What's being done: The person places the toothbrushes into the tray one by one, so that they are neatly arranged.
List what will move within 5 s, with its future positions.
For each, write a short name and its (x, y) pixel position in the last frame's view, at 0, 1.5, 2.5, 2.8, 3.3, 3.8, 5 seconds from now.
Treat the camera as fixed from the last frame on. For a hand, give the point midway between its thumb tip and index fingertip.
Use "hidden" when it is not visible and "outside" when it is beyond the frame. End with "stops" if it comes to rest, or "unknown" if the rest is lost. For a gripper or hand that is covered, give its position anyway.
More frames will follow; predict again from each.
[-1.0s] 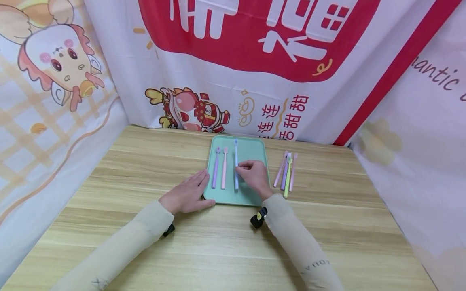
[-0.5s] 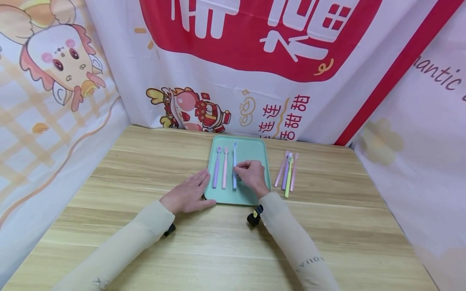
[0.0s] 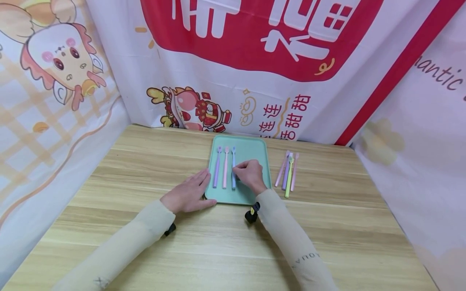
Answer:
right hand: (230, 169) (230, 170) (230, 170) (230, 170) (235, 166) (249, 166) (298, 168)

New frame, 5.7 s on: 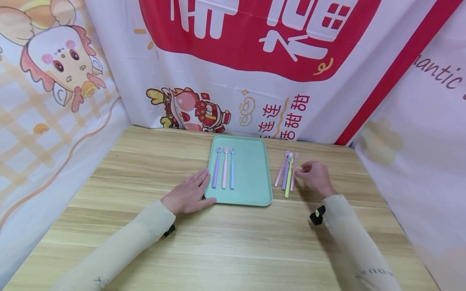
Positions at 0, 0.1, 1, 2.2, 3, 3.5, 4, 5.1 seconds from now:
pink toothbrush: (294, 172) (294, 172) (295, 171) (299, 168) (292, 165) (282, 164) (269, 162) (246, 164)
right hand: (294, 170) (293, 171) (291, 174) (293, 171) (287, 169) (278, 167) (265, 166) (242, 166)

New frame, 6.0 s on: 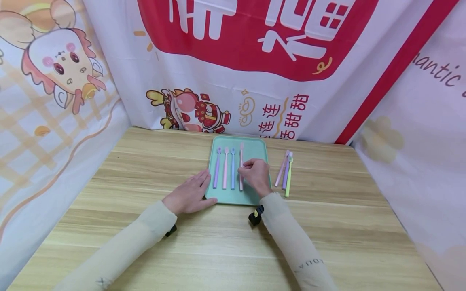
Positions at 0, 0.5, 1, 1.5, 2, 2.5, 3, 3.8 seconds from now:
right hand: (237, 168) (235, 170) (235, 170) (235, 170) (234, 170) (235, 170) (242, 165) (263, 163)

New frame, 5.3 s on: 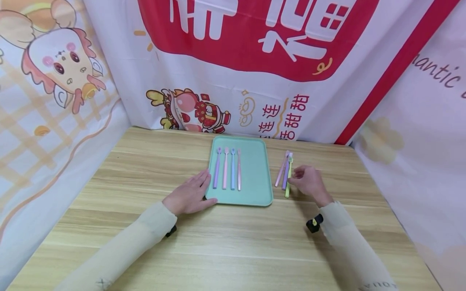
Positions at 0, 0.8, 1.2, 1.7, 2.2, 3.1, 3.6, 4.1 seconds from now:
yellow-green toothbrush: (289, 177) (293, 176) (294, 176) (296, 177) (301, 174) (293, 168) (284, 166) (272, 165)
right hand: (287, 176) (288, 177) (289, 179) (291, 180) (295, 176) (287, 170) (278, 169) (266, 166)

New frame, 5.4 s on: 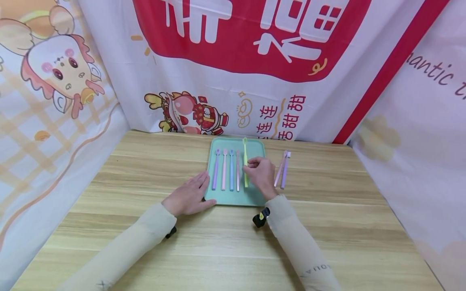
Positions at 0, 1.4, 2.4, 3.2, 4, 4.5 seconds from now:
right hand: (242, 165) (240, 172) (239, 172) (242, 171) (259, 161) (275, 159)

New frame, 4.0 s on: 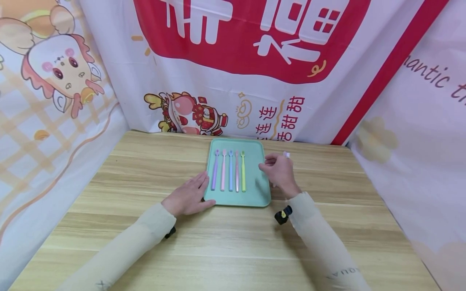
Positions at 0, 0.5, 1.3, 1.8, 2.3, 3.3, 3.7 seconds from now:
purple toothbrush: (288, 156) (288, 156) (288, 156) (288, 156) (280, 170) (282, 170) (284, 169)
right hand: (258, 162) (274, 160) (284, 167) (283, 172) stops

